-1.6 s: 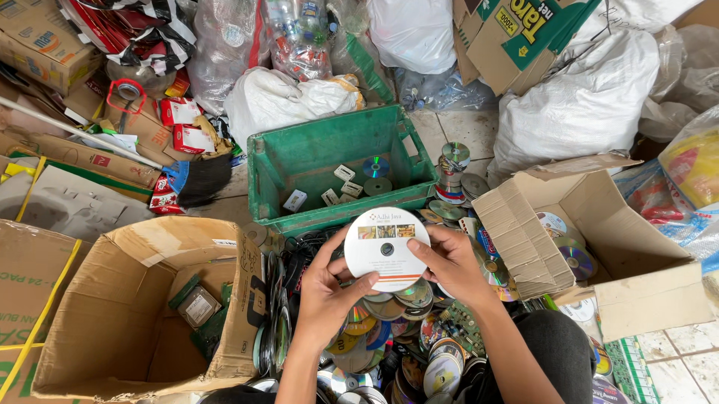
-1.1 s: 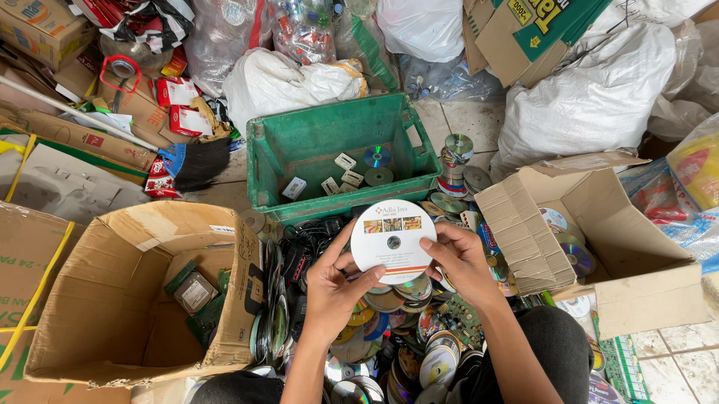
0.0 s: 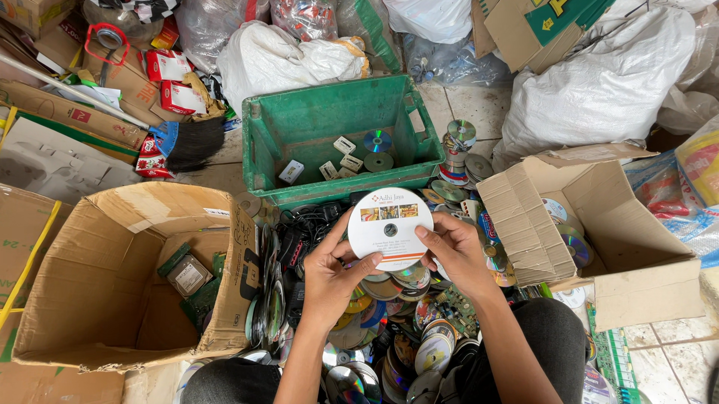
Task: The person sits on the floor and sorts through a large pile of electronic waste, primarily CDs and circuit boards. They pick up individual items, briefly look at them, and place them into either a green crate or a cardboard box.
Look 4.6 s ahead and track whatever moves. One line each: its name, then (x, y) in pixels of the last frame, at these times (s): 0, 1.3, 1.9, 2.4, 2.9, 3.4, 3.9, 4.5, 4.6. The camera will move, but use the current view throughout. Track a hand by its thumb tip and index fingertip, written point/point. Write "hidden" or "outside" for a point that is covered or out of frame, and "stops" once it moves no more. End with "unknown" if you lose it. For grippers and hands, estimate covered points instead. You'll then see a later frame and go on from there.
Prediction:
white CD with photo strip and orange stripe: (390, 230) (585, 255) (599, 245) hidden hidden hidden hidden hidden hidden
left hand: (379, 259)/(352, 208) (554, 276)/(556, 270) (517, 264)/(520, 262) (367, 260)/(374, 254) (339, 275)/(340, 272) (366, 268)/(366, 266) (368, 272)/(370, 268) (369, 265)/(361, 258) (369, 257)/(356, 250)
right hand: (417, 232)/(411, 232) (588, 275)/(584, 273) (573, 253)/(564, 264) (466, 224)/(462, 225) (393, 241)/(390, 239) (403, 239)/(401, 237) (387, 243)/(415, 234) (398, 231)/(412, 221) (393, 230)/(405, 215)

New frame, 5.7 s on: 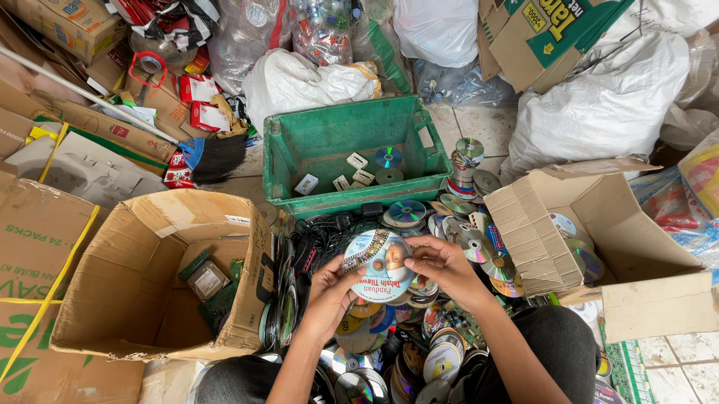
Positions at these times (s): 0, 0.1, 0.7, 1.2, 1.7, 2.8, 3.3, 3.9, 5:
light blue CD with portrait label: (379, 265) (379, 265) (393, 268) (391, 263) (319, 262) (242, 301) (223, 306) stops
left hand: (365, 273)/(364, 259) (362, 271)/(363, 256) (370, 280)/(362, 250) (363, 275)/(365, 260) (285, 288)/(276, 272) (179, 331)/(183, 327) (231, 307)/(239, 301) (363, 272)/(371, 269) (383, 281)/(389, 280)
right hand: (407, 266)/(401, 246) (407, 263)/(401, 245) (416, 243)/(408, 239) (405, 252)/(400, 245) (317, 265)/(318, 244) (232, 281)/(232, 283) (273, 281)/(268, 281) (401, 262)/(391, 262) (413, 263)/(410, 262)

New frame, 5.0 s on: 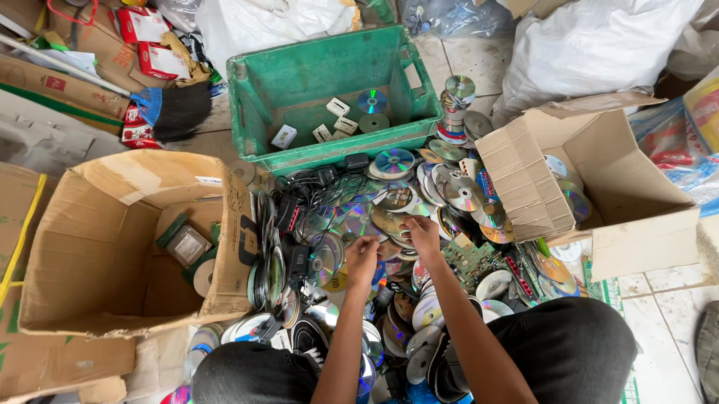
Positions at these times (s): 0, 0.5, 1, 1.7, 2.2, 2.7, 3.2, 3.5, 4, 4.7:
brown and white Al-Qur'an CD: (395, 199) (397, 200) (396, 205) (407, 248) (408, 279) (401, 267) (396, 274) (396, 268) (474, 244) (652, 231)
left hand: (375, 243)/(381, 241) (375, 212)/(371, 217) (384, 223)/(379, 224) (402, 260)/(374, 221) (390, 271)/(381, 265) (406, 278)/(383, 255) (408, 281)/(381, 253) (404, 273)/(380, 240) (462, 248)/(445, 211) (609, 232)/(596, 211)
right hand: (405, 221)/(402, 219) (405, 199)/(410, 194) (398, 213)/(415, 204) (435, 235)/(438, 219) (438, 248)/(429, 229) (423, 251)/(416, 234) (415, 259)/(409, 249) (416, 254)/(410, 242) (496, 250)/(497, 226) (645, 248)/(647, 236)

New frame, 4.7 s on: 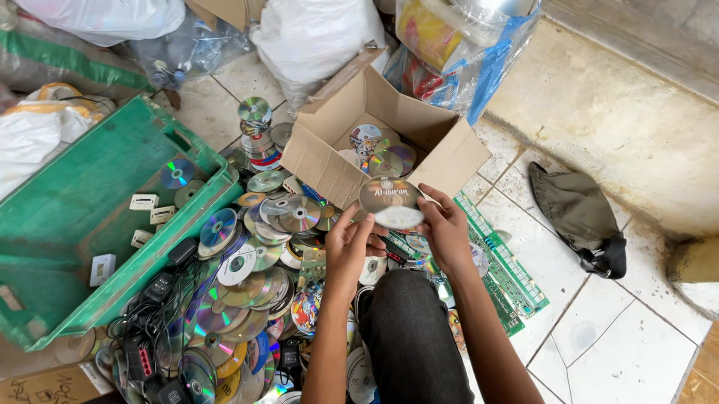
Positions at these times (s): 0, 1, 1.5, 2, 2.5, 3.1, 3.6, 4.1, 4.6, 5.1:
brown and white Al-Qur'an CD: (392, 203) (352, 183) hidden hidden hidden hidden hidden hidden hidden hidden
green circuit board with blue capacitors: (316, 268) (316, 268) (316, 268) (316, 268) (316, 268) (316, 268) (310, 265) (205, 305) outside outside
left hand: (372, 218)/(362, 199) (247, 330)/(255, 321) outside outside/(172, 394) (266, 340)/(270, 332) (301, 273)/(294, 266) (301, 270)/(306, 270) (168, 325)/(173, 323) outside outside
right hand: (418, 202)/(418, 188) (349, 214)/(358, 231) (200, 366)/(205, 373) (205, 357)/(203, 361) (265, 285)/(271, 304) (319, 247)/(313, 245) (319, 243)/(317, 238) (275, 237)/(286, 227) (196, 271)/(174, 250) (198, 288)/(143, 264)

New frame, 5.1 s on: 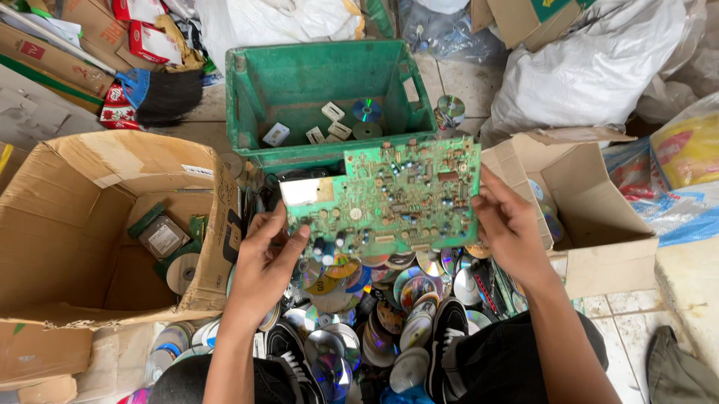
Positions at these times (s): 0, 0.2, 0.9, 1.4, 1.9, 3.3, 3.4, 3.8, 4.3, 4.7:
green circuit board with blue capacitors: (382, 201) (389, 212) (414, 199) (395, 211) (407, 205) (411, 223) (416, 220) (393, 210) (393, 191) (408, 191)
left hand: (301, 233)/(283, 202) (311, 238)/(293, 206) (321, 234)/(318, 197) (308, 214)/(301, 242) (326, 223)/(322, 243) (354, 240)/(368, 220) (358, 235)/(368, 229) (372, 246)/(375, 243) (409, 273)/(358, 205) (310, 217)/(321, 228)
right hand: (478, 203)/(468, 160) (478, 203)/(480, 162) (493, 196)/(479, 175) (482, 186)/(515, 214) (473, 206)/(465, 172) (453, 220)/(441, 206) (454, 212)/(449, 199) (477, 211)/(458, 160) (456, 215)/(448, 194) (482, 188)/(474, 159)

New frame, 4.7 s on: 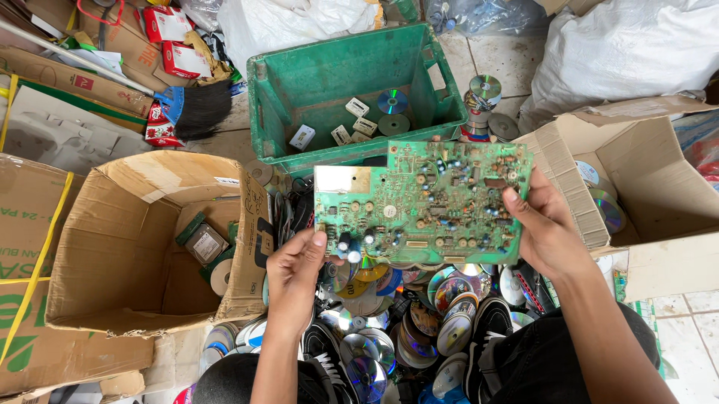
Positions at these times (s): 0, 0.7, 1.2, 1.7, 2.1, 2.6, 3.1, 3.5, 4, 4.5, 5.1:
green circuit board with blue capacitors: (419, 204) (410, 202) (416, 210) (403, 209) (389, 231) (377, 213) (315, 226) (233, 257) (222, 247) (194, 265) (194, 265)
left hand: (317, 237)/(330, 247) (320, 247)/(330, 249) (349, 273)/(339, 253) (335, 255)/(313, 261) (309, 241)/(300, 241) (278, 248)/(265, 222) (214, 278)/(202, 258) (153, 331)/(140, 314) (160, 305)/(157, 308) (171, 309)/(176, 301) (341, 280)/(340, 261)
right hand: (504, 196)/(494, 162) (489, 190)/(482, 166) (497, 179)/(488, 155) (495, 204)/(488, 180) (481, 235)/(472, 219) (434, 216)/(430, 201) (367, 221)/(364, 200) (251, 244)/(244, 224) (227, 223)/(227, 217) (227, 233)/(223, 231) (367, 266)/(370, 275)

